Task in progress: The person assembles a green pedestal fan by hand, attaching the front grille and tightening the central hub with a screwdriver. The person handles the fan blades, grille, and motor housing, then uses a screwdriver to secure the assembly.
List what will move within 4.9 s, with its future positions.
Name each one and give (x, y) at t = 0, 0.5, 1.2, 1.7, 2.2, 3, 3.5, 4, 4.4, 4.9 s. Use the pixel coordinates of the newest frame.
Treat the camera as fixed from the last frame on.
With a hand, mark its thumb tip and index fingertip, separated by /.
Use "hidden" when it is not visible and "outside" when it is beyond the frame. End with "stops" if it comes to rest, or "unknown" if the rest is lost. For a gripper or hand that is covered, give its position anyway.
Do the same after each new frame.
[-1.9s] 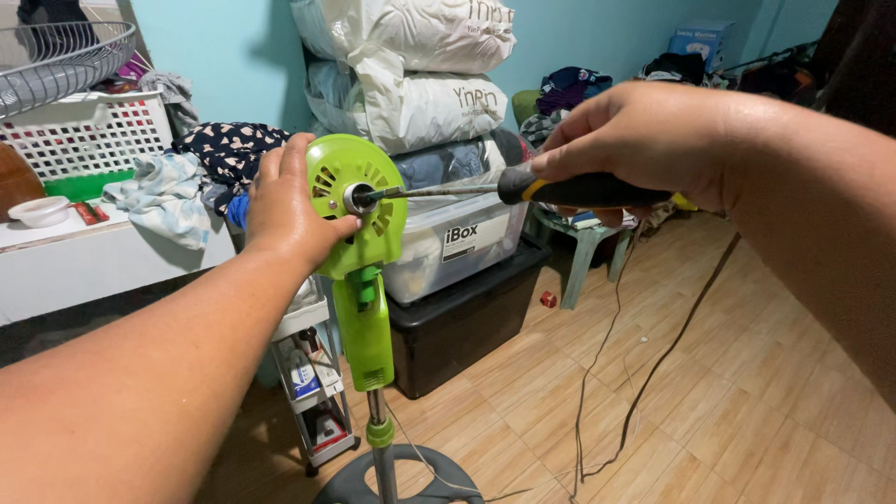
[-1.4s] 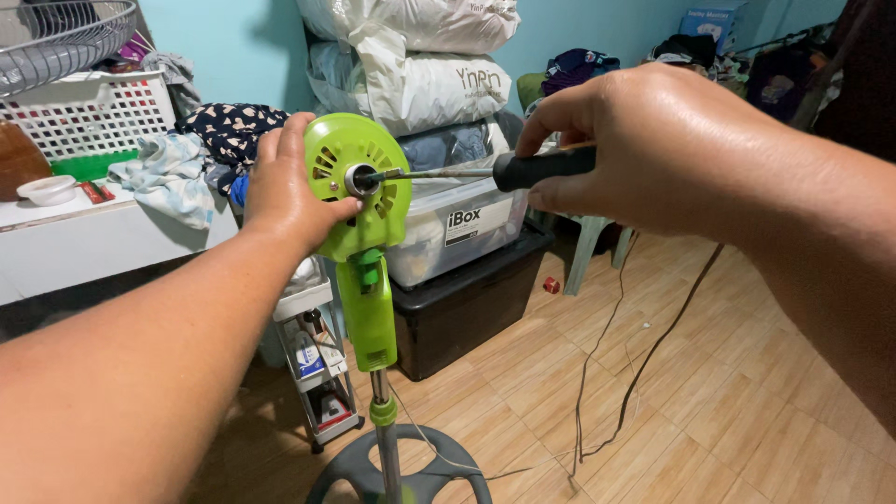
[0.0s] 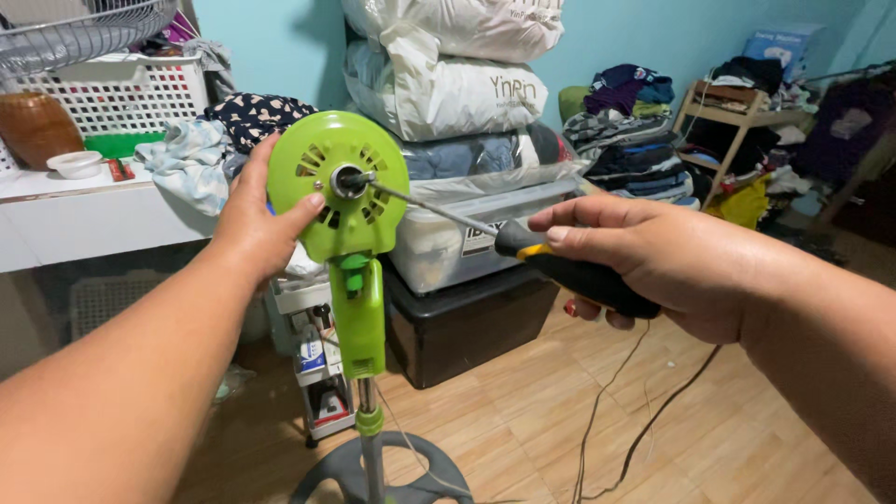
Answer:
black and yellow screwdriver: (518, 241) (529, 256) (531, 235) (548, 180) (429, 138) (273, 172) (218, 107) (88, 91) (48, 83) (100, 75)
green pedestal fan: (354, 269) (349, 275) (353, 277) (352, 277) (353, 291) (353, 291) (353, 291) (353, 291) hidden hidden
round wire fan grille: (73, 35) (73, 35) (73, 35) (73, 35) (73, 35) (73, 35) (73, 35) (73, 35) outside outside
left hand: (318, 204)/(273, 135) (304, 202)/(253, 183) (305, 200)/(263, 209) (308, 199)/(268, 209) (299, 259)/(275, 271) (153, 279)/(142, 291) (47, 223)/(49, 242) outside outside outside
right hand: (554, 234)/(541, 233) (588, 247)/(555, 259) (590, 219)/(540, 224) (612, 171)/(562, 189) (503, 135)/(450, 145) (328, 173)/(306, 184) (256, 103)/(244, 134) (67, 102)/(70, 117) (8, 20)/(43, 80) (55, 46)/(88, 57)

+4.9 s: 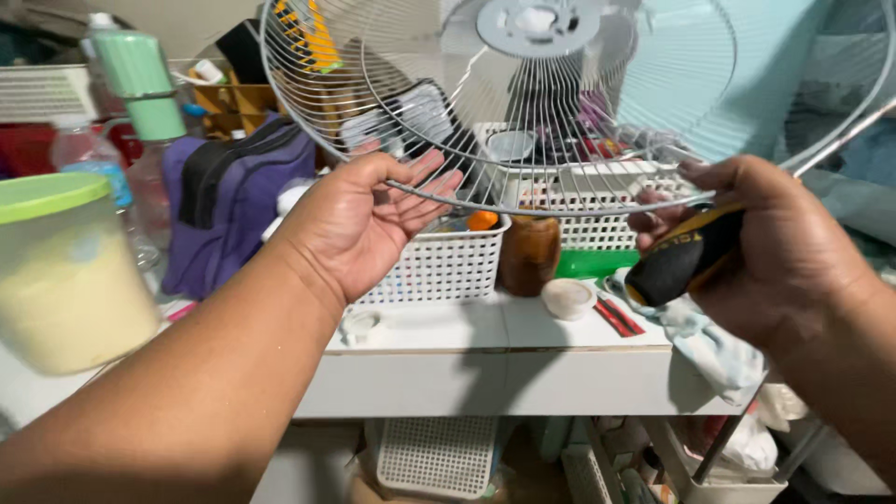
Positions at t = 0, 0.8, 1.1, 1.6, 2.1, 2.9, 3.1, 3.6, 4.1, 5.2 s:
black and yellow screwdriver: (735, 221) (697, 143) (641, 107) (658, 110) (682, 126) (667, 136) (650, 135) (642, 133) (617, 130) (616, 132)
round wire fan grille: (546, 49) (680, 32) (644, 41) (654, 54) (664, 77) (656, 84) (642, 87) (613, 77) (576, 68) (581, 76)
white diaper bundle: (297, 203) (297, 203) (297, 203) (297, 203) (297, 203) (297, 203) (297, 203) (346, 194) (337, 163) (360, 120)
left hand: (405, 174)/(389, 145) (439, 95)/(443, 93) (425, 148)/(421, 145) (405, 210)/(406, 201) (389, 204)/(398, 195) (387, 210)/(402, 198) (385, 210)/(402, 199) (394, 223)/(395, 205) (368, 163)/(364, 118) (365, 93)/(360, 88)
right hand: (706, 184)/(688, 185) (685, 104)/(660, 117) (635, 75)/(619, 80) (661, 85)/(646, 77) (692, 97)/(682, 83) (675, 102)/(673, 90) (653, 112)/(653, 92) (653, 91)/(637, 81) (616, 86)/(609, 78) (609, 96)/(620, 74)

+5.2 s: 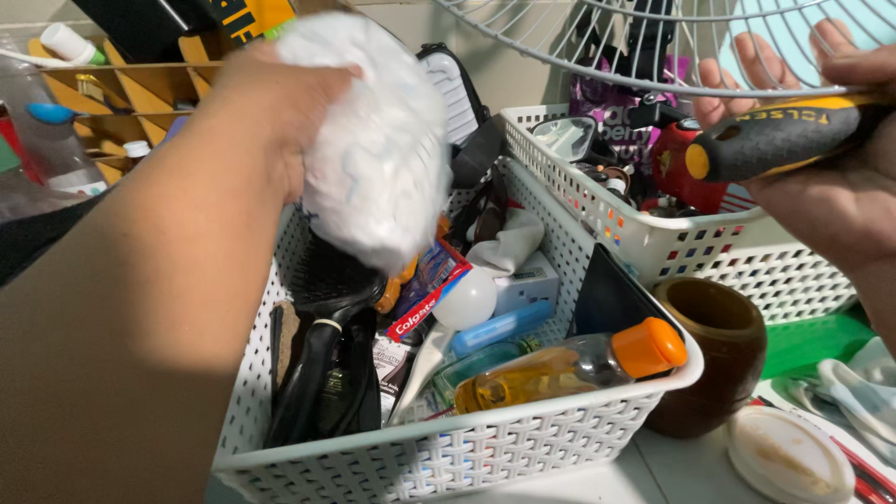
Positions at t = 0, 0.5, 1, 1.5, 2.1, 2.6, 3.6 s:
black and yellow screwdriver: (819, 133) (757, 189) (763, 220) (859, 249) outside outside outside
round wire fan grille: (686, 36) (566, 55) (507, 49) (556, 62) (617, 123) (624, 157) (677, 195)
white diaper bundle: (371, 140) (462, 227) stops
left hand: (357, 77)/(345, 68) (236, 25)/(263, 57) (451, 169)/(384, 122) (504, 222)/(449, 187) (508, 209)/(445, 189) (518, 182)/(434, 201) (318, 328)/(124, 263)
right hand: (830, 69)/(823, 27) (729, 145)/(717, 94) (707, 192)/(669, 139) (806, 159)/(745, 199) outside/(861, 244) outside outside

